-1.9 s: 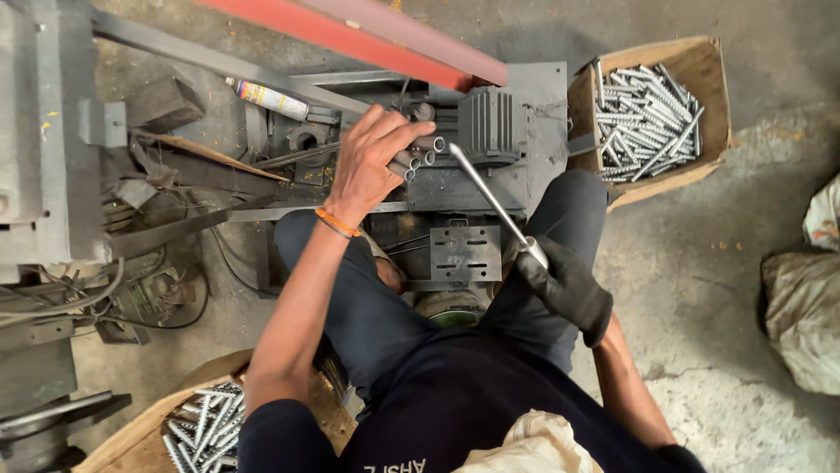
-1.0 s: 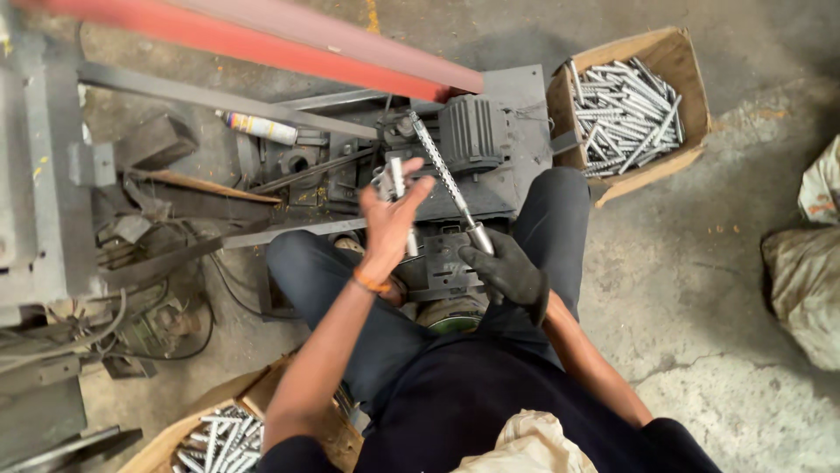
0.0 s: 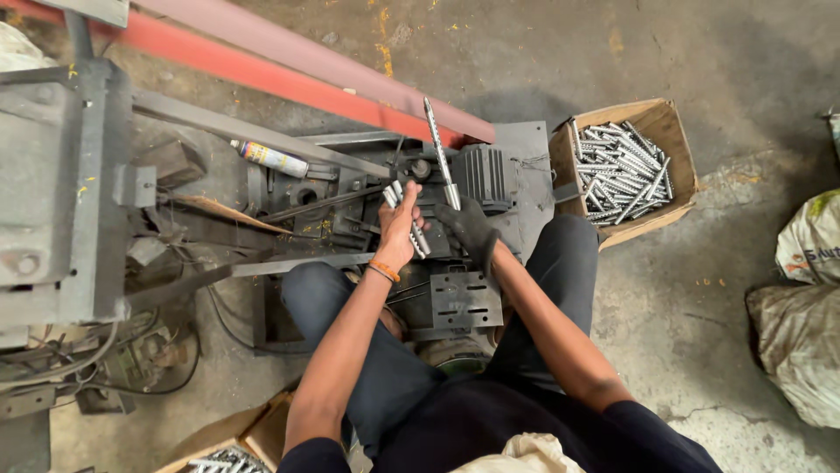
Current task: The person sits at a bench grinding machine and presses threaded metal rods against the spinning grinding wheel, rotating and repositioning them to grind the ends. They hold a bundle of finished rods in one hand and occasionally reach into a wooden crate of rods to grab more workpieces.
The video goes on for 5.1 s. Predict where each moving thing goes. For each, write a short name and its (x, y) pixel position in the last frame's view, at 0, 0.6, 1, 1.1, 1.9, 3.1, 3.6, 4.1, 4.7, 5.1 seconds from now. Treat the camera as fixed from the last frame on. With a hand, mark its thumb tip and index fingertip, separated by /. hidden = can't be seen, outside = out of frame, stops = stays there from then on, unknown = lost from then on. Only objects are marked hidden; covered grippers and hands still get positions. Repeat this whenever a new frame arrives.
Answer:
pointed steel holder rod with handle: (449, 188) (447, 189) (445, 186) (446, 188) (441, 183) (431, 158) (428, 149) (426, 137) stops
bundle of perforated metal tubes: (406, 218) (432, 239) (429, 235) (429, 237) (423, 232) (412, 210) (405, 200) (401, 184) stops
perforated silver metal tube: (437, 143) (440, 145) (437, 144) (439, 145) (434, 141) (428, 119) (425, 108) (425, 93) stops
left hand: (413, 185)/(421, 192) (435, 200)/(444, 213) (440, 202)/(440, 214) (442, 202)/(440, 215) (434, 199)/(434, 210) (424, 176)/(418, 194) (420, 165)/(409, 187) (419, 147)/(406, 176) (419, 148)/(414, 171) (414, 148)/(411, 170)
right hand: (434, 207)/(440, 216) (432, 203)/(439, 219) (432, 209)/(436, 221) (432, 212)/(436, 224) (426, 208)/(431, 221) (416, 185)/(422, 199) (412, 181)/(422, 188) (411, 165)/(424, 175) (418, 160)/(427, 172) (410, 161)/(417, 173)

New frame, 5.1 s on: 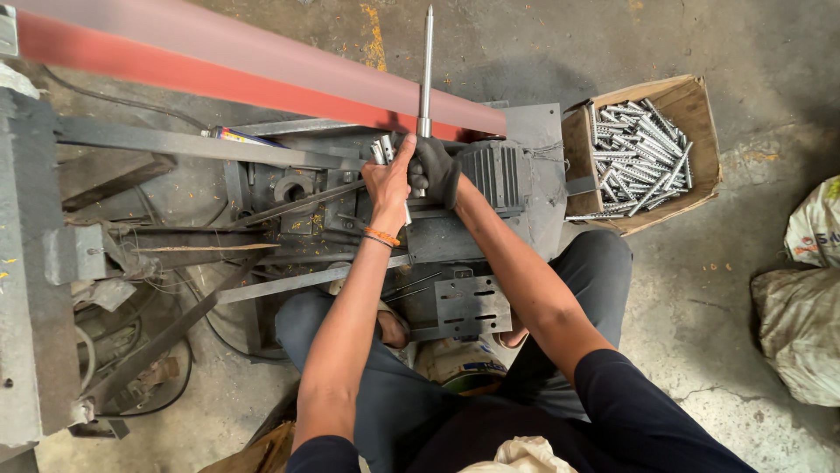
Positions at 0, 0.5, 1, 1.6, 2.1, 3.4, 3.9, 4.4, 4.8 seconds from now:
pointed steel holder rod with handle: (424, 120) (421, 119) (406, 119) (410, 178) (416, 176) (462, 257) (457, 204) (433, 176) (434, 172)
bundle of perforated metal tubes: (392, 177) (390, 177) (376, 179) (388, 241) (391, 239) (349, 190) (415, 220) (422, 239) (420, 235)
perforated silver metal tube: (427, 66) (424, 65) (406, 62) (406, 130) (409, 127) hidden hidden hidden hidden
perforated silver metal tube: hidden hidden hidden hidden hidden (352, 143) (435, 147) (423, 127) (427, 123)
left hand: (411, 136)/(407, 160) (408, 135)/(402, 164) (389, 139)/(385, 162) (395, 198)/(394, 227) (399, 197)/(398, 215) (350, 132)/(364, 148) (451, 198)/(442, 201) (428, 199)/(428, 216) (426, 195)/(424, 216)
right hand: (406, 150)/(414, 163) (403, 135)/(407, 154) (388, 139)/(388, 161) (393, 212)/(403, 224) (392, 209)/(401, 209) (495, 281)/(479, 302) (444, 224)/(453, 236) (420, 209)/(428, 219) (419, 206)/(427, 219)

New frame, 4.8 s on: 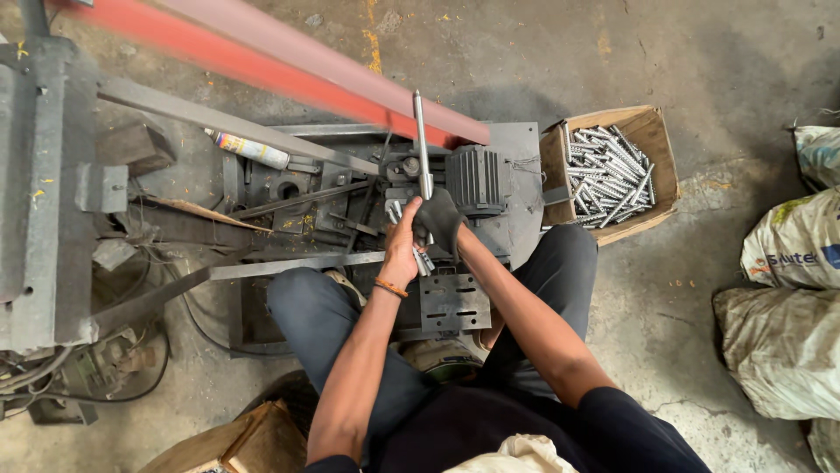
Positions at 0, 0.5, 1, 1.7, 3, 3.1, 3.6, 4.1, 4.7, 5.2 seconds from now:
pointed steel holder rod with handle: (425, 179) (404, 143) (400, 117) (402, 159) (468, 255) (468, 253) (445, 188) (433, 180) (424, 180) (414, 166)
bundle of perforated metal tubes: (409, 238) (382, 205) (368, 176) (386, 225) (356, 171) (358, 176) (396, 200) (425, 228) (416, 229) (404, 217)
perforated silver metal tube: (421, 134) (401, 98) (400, 70) (383, 105) hidden hidden hidden hidden hidden hidden
perforated silver metal tube: hidden hidden hidden hidden (360, 156) (361, 155) (430, 138) (426, 136) (419, 136) (409, 121)
left hand: (417, 200)/(414, 220) (397, 164)/(391, 188) (391, 137)/(377, 168) (381, 178)/(388, 196) (338, 141)/(352, 133) (348, 141)/(360, 133) (412, 177)/(416, 174) (431, 194)/(441, 198) (421, 195)/(431, 198) (408, 183)/(418, 185)
right hand: (410, 210)/(416, 222) (384, 176)/(392, 187) (380, 139)/(386, 151) (392, 179)/(404, 198) (480, 276)/(478, 280) (481, 279)/(480, 278) (429, 206)/(435, 210) (421, 207)/(423, 217) (413, 205)/(415, 215) (399, 188)/(404, 201)

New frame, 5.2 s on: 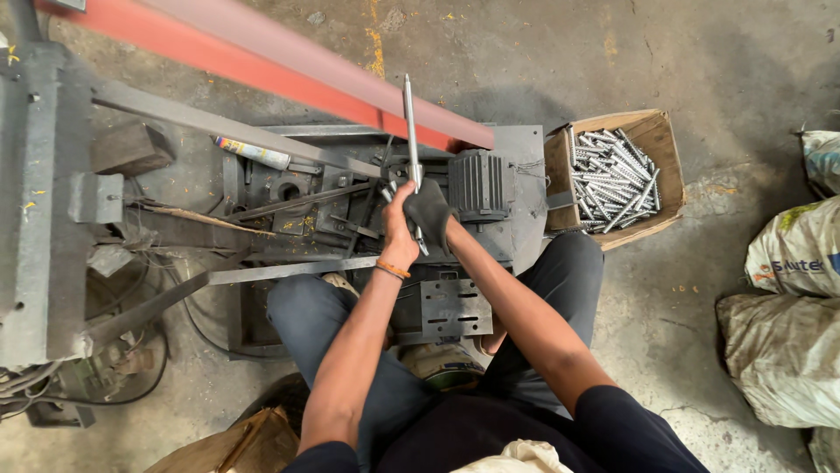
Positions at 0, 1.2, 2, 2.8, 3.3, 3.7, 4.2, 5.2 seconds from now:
pointed steel holder rod with handle: (415, 167) (406, 131) (399, 121) (400, 98) (400, 155) (420, 191) (451, 220) (454, 213)
bundle of perforated metal tubes: (404, 218) (388, 182) (376, 162) (377, 139) (390, 202) (390, 224) (359, 176) (414, 189)
perforated silver metal tube: (411, 122) (406, 84) (398, 68) (391, 41) (389, 105) (401, 139) (388, 140) hidden
left hand: (409, 184)/(419, 186) (399, 146)/(395, 160) (388, 129)/(391, 155) (387, 112)/(396, 139) (389, 168)/(398, 178) (399, 195)/(402, 208) (381, 161)/(401, 139) (448, 180)/(437, 194)
right hand: (400, 189)/(405, 202) (386, 159)/(390, 167) (377, 163)/(384, 166) (376, 126)/(380, 116) (387, 210)/(384, 191) (410, 215)/(419, 228) (454, 253)/(451, 232) (447, 234)/(451, 249)

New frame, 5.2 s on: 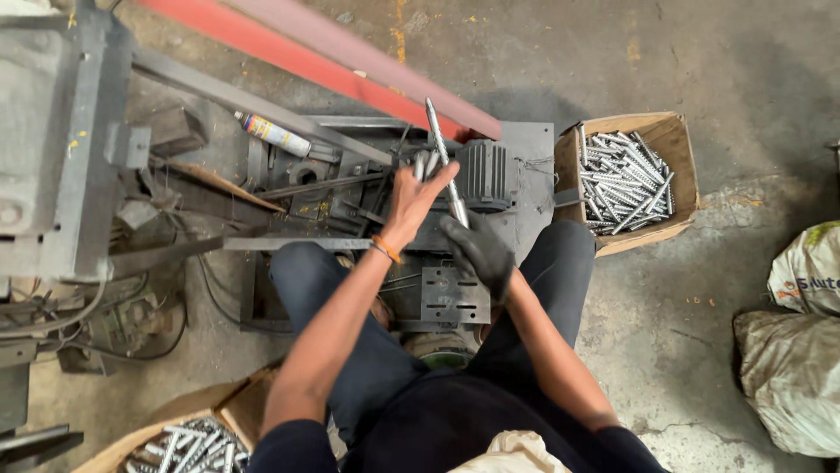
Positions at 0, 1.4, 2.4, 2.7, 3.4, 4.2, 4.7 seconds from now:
pointed steel holder rod with handle: (455, 201) (425, 160) (420, 115) (416, 113) (412, 134) (535, 191) (543, 208)
bundle of perforated metal tubes: (420, 177) (407, 212) (395, 153) (384, 150) (386, 173) (399, 241) (397, 193)
perforated silver metal tube: (440, 147) (422, 117) (422, 68) (420, 66) (414, 85) hidden hidden
left hand: (452, 170)/(442, 184) (418, 178)/(422, 188) (415, 128)/(412, 153) (406, 122)/(406, 143) (401, 146)/(401, 170) (405, 210)/(411, 209) (370, 147)/(395, 141)
right hand: (447, 220)/(451, 237) (409, 187)/(413, 197) (401, 160)/(411, 161) (399, 143)/(408, 152) (393, 161)/(401, 172) (516, 190)/(506, 206) (542, 237)/(518, 250)

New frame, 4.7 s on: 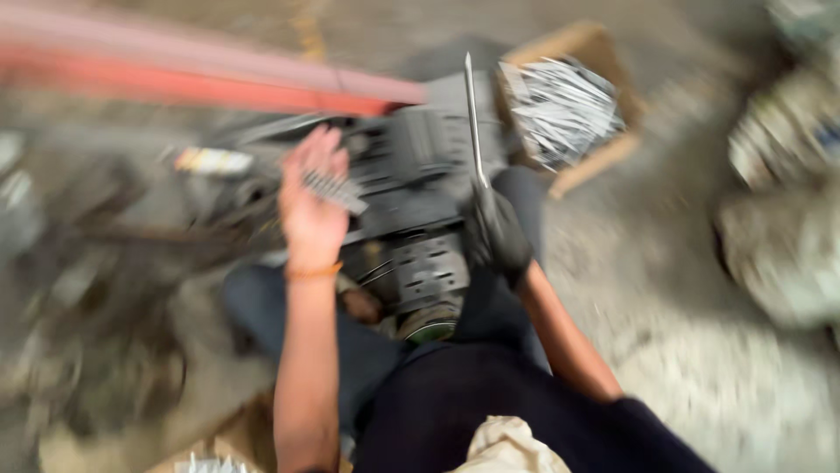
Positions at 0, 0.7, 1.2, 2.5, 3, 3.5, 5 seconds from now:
pointed steel holder rod with handle: (478, 164) (423, 217) (374, 150) (376, 155) (369, 151) (362, 144) (343, 112)
bundle of perforated metal tubes: (331, 192) (324, 169) (360, 187) (385, 207) (381, 204) (370, 200) (344, 168)
perforated silver metal tube: hidden (321, 149) (351, 107) (357, 111) (351, 108) (344, 101) (329, 64)
left hand: (285, 154)/(311, 140) (303, 128)/(321, 123) (368, 163)/(371, 190) (373, 172)/(389, 173) (368, 169)/(382, 169) (359, 163)/(373, 163) (338, 127)/(349, 132)
right hand: (485, 193)/(466, 213) (426, 240)/(436, 245) (360, 169)/(366, 177) (367, 182)/(378, 192) (362, 176)/(372, 183) (354, 173)/(362, 180) (337, 155)/(333, 153)

